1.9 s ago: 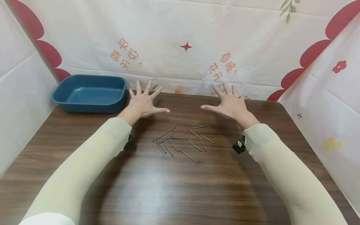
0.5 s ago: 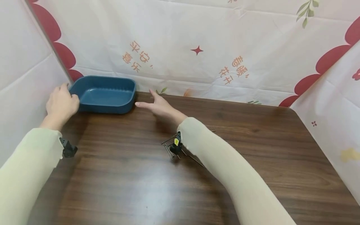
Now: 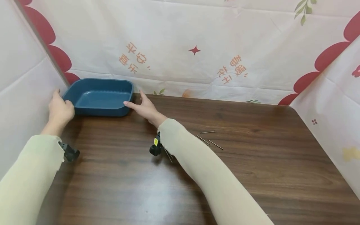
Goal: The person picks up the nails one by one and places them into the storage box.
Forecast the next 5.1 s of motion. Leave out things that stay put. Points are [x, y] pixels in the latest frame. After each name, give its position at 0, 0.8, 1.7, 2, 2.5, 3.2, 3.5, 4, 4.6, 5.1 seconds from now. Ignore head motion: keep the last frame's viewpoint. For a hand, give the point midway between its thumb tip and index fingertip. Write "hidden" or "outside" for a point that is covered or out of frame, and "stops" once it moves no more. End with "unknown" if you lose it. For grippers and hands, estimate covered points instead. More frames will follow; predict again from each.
blue plastic storage box: [98, 97] [100, 98] [110, 99] [112, 99] [116, 101] [129, 102] [134, 102] [144, 103] [154, 102] [163, 103]
left hand: [66, 93] [68, 95] [79, 97] [81, 96] [85, 98] [100, 97] [106, 98] [118, 99] [129, 98] [138, 98]
right hand: [138, 95] [136, 94] [146, 96] [149, 96] [153, 97] [166, 97] [170, 98] [180, 98] [190, 99] [199, 99]

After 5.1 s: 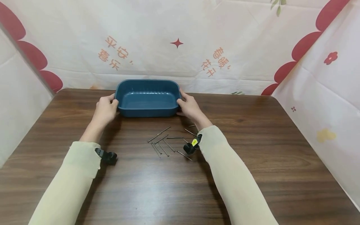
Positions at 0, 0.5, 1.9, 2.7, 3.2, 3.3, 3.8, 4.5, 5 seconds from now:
blue plastic storage box: [148, 99] [158, 99] [179, 100] stops
left hand: [121, 95] [132, 95] [155, 96] [156, 95] [151, 95] [150, 96] [153, 103] [163, 127] [167, 126]
right hand: [184, 94] [195, 96] [215, 98] [213, 101] stops

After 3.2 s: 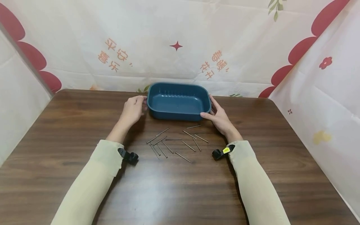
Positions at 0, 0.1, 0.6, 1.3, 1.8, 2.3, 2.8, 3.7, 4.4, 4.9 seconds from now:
left hand: [151, 96] [149, 98] [153, 105] [162, 128] [166, 128] [172, 130] [173, 131] [171, 133] [169, 133] [169, 130]

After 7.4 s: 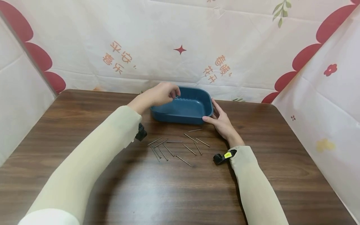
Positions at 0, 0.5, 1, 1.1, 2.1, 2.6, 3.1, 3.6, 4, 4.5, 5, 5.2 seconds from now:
long metal nail: [174, 99] [176, 101] [177, 102] [177, 103] [178, 108] [175, 113] hidden hidden hidden hidden hidden hidden
left hand: [181, 98] [183, 100] [184, 101] [184, 102] [185, 106] [195, 97] [180, 109] [168, 126] [164, 132] [160, 135] [163, 139] [163, 139]

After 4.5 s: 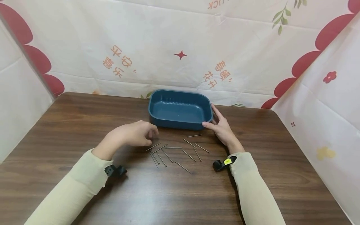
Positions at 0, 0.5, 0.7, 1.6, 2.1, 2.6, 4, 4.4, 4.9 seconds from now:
long metal nail: [153, 146] [156, 145] [156, 145] [157, 143] [157, 143] [156, 141] [162, 130] [167, 118] [172, 106]
left hand: [159, 140] [162, 144] [162, 144] [160, 145] [160, 145] [159, 143] [167, 129] [174, 117] [179, 106]

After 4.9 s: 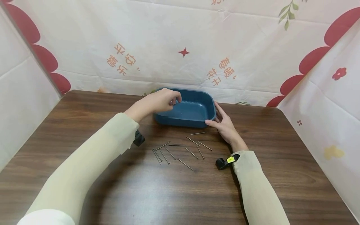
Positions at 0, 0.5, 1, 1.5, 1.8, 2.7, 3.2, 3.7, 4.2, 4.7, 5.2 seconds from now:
long metal nail: [175, 104] [178, 102] [181, 102] [181, 106] [182, 108] hidden hidden [176, 109] stops
left hand: [182, 104] [185, 101] [188, 102] [187, 106] [187, 107] [187, 103] [186, 115] [183, 131] [175, 135] [170, 142] [170, 143]

